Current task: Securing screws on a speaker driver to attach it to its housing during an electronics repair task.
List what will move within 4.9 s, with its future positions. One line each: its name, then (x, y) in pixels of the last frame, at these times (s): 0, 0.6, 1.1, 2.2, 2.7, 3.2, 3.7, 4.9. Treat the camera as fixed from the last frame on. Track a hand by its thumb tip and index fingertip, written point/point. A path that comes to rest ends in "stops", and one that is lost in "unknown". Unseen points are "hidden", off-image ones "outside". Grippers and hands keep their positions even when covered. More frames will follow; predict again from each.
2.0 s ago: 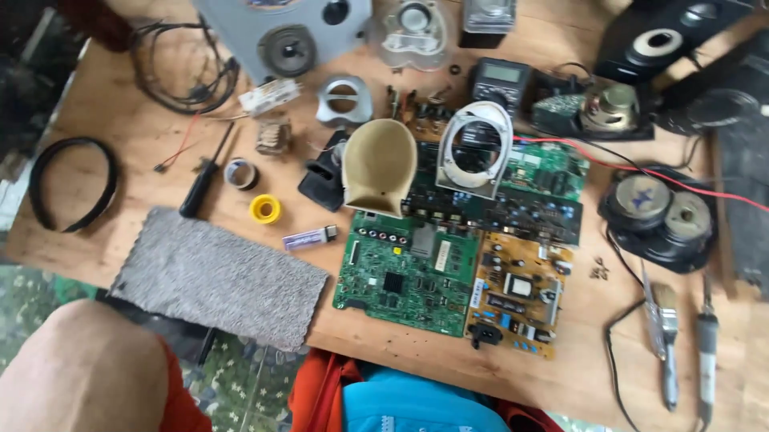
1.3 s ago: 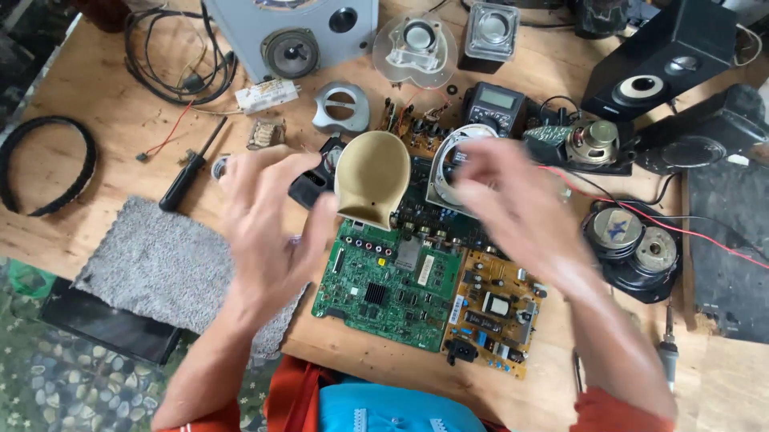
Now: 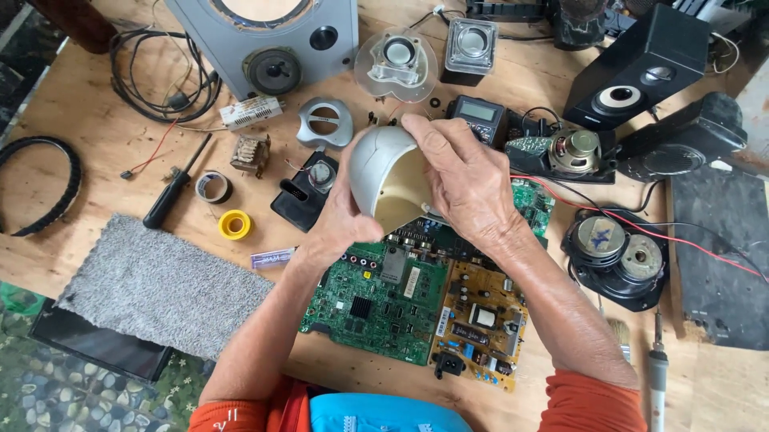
silver dome-shaped speaker housing: (389, 178) (371, 172) (368, 161) (375, 171) (372, 169) (365, 176) (374, 182) (389, 187)
silver oval speaker front frame: (446, 177) (446, 177) (446, 177) (452, 178) (451, 184) (468, 193) (486, 193) (428, 189)
left hand: (390, 242)/(373, 130) (417, 227)/(324, 131) (380, 205)/(337, 143) (335, 181)/(346, 145) (338, 185)/(332, 144) (339, 210)/(332, 140) (343, 210)/(341, 149) (399, 216)/(370, 160)
right hand: (433, 149)/(408, 124) (501, 132)/(502, 107) (485, 182)/(490, 186) (474, 181)/(474, 193) (477, 187)/(470, 190) (502, 196)/(489, 189) (506, 211)/(503, 193) (415, 228)/(421, 214)

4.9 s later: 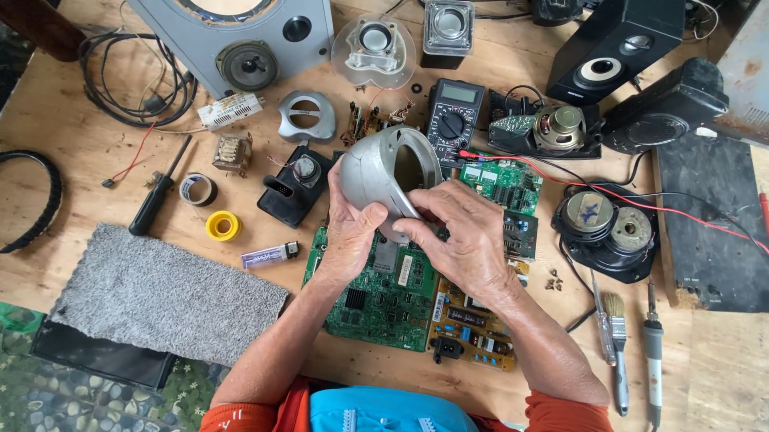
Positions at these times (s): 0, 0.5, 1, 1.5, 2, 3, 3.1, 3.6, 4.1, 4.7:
silver dome-shaped speaker housing: (370, 174) (369, 173) (389, 175) (388, 177) (385, 176) (413, 153) (422, 151) (432, 171) (393, 191) (400, 213)
left hand: (384, 203)/(352, 149) (379, 198)/(361, 159) (359, 197)/(393, 169) (379, 209)/(386, 169) (388, 198)/(374, 168) (394, 205)/(343, 148) (400, 206)/(352, 147) (425, 236)/(378, 149) (434, 248)/(337, 141) (428, 267)/(349, 178)
right hand: (399, 214)/(404, 199) (394, 209)/(395, 191) (419, 263)/(410, 194) (423, 231)/(407, 195) (415, 221)/(404, 188) (430, 197)/(444, 151) (454, 186)/(435, 148) (476, 192)/(431, 180) (442, 208)/(413, 195) (445, 218)/(425, 164)

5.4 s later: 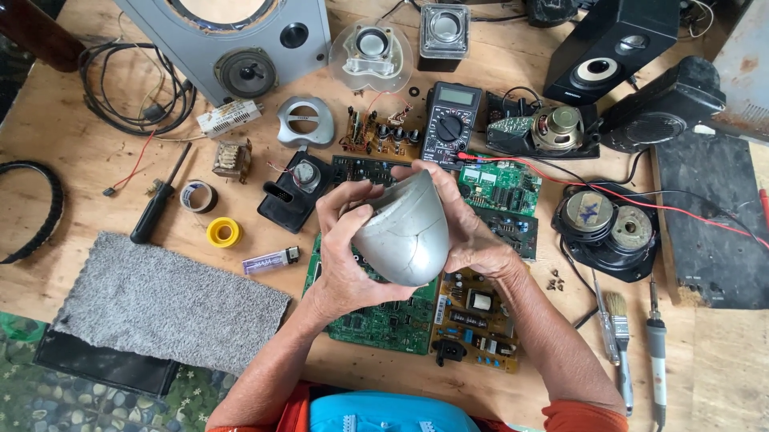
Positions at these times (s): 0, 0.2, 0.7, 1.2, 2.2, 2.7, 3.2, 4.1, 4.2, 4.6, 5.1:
silver dome-shaped speaker housing: (402, 229) (401, 223) (416, 223) (408, 222) (395, 216) (397, 220) (399, 224) (400, 247) stops
small screw: hidden hidden hidden hidden hidden hidden hidden (551, 277) (541, 280) (458, 281) (437, 269)
left hand: (429, 279)/(365, 207) (429, 279)/(359, 189) (355, 249)/(376, 169) (344, 199)/(381, 165) (347, 182)/(403, 177) (351, 194)/(410, 177) (352, 196)/(412, 180) (351, 203)/(429, 192) (349, 205)/(429, 193) (343, 205)/(428, 197) (341, 204)/(424, 194)
right hand: (444, 279)/(415, 156) (438, 277)/(418, 159) (487, 222)/(425, 215) (468, 213)/(408, 223) (497, 274)/(479, 238) (584, 273)/(581, 270) (557, 277)/(562, 278) (553, 278)/(556, 281) (541, 283)/(542, 283) (465, 271)/(463, 277) (441, 264)/(440, 265)

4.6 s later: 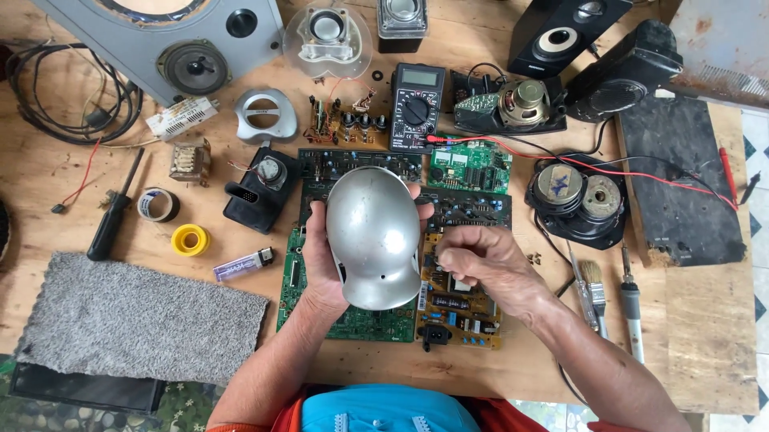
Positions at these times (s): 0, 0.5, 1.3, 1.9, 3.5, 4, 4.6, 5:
small screw: (437, 265) (416, 254) hidden hidden hidden hidden hidden hidden
left hand: (311, 199)/(399, 183) (310, 199)/(395, 180) (318, 189)/(374, 183) (311, 192)/(361, 189) (340, 209)/(405, 192) (346, 222)/(405, 195) (337, 217)/(405, 192) (330, 210)/(400, 188)
right hand: (443, 255)/(442, 261) (420, 250)/(418, 251) (410, 250)/(417, 253) (416, 249)/(423, 249) outside unknown

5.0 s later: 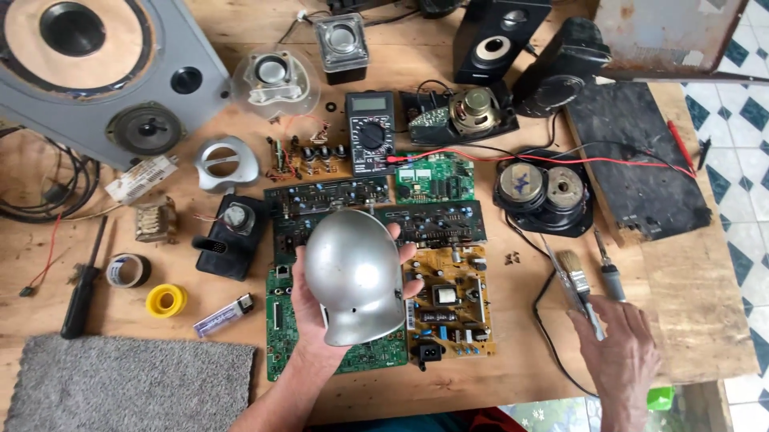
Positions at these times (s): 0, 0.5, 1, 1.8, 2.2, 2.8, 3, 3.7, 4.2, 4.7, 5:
silver dome-shaped speaker housing: (353, 276) (362, 275) (361, 255) (327, 260) (321, 260) stops
clear-handled screwdriver: (562, 276) (576, 295) (610, 297) (432, 254) (416, 270) (440, 261) (435, 259) (426, 258) stops
left hand: (299, 253)/(366, 218) (308, 250)/(371, 219) (307, 227)/(377, 203) (261, 231)/(350, 196) (254, 232)/(341, 197) (252, 235)/(339, 200) (257, 234)/(344, 201) (257, 234)/(344, 201) (257, 232)/(339, 200) stops
right hand: (570, 313)/(588, 303) (582, 316)/(582, 311) (662, 305)/(664, 287) (455, 253)/(454, 227) (410, 286)/(422, 254) (432, 274)/(461, 234) (426, 271)/(458, 229) (418, 269)/(447, 229) (406, 270)/(442, 236) (414, 262)/(450, 228) (414, 269)/(448, 235)

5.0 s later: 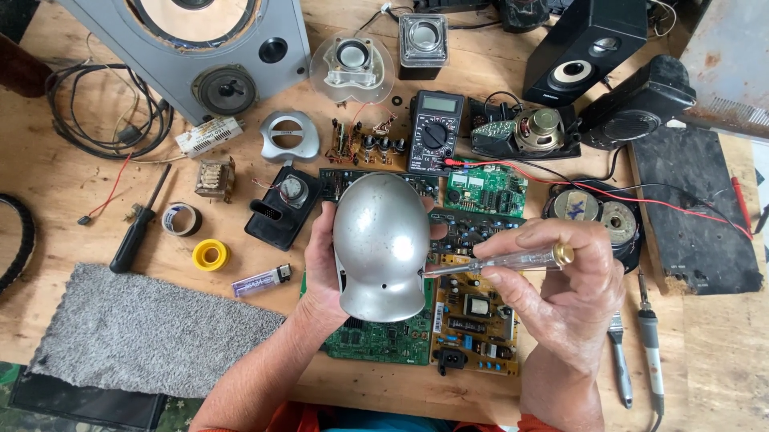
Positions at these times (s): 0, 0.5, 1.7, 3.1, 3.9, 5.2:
clear-handled screwdriver: (501, 262) (496, 257) (473, 261) (488, 271) (477, 289) (492, 283)
right hand: (483, 269)/(527, 242) (474, 258)/(520, 235) (454, 275)/(495, 236) (465, 270)/(520, 257) (447, 279)/(493, 276) (474, 287)/(512, 266)

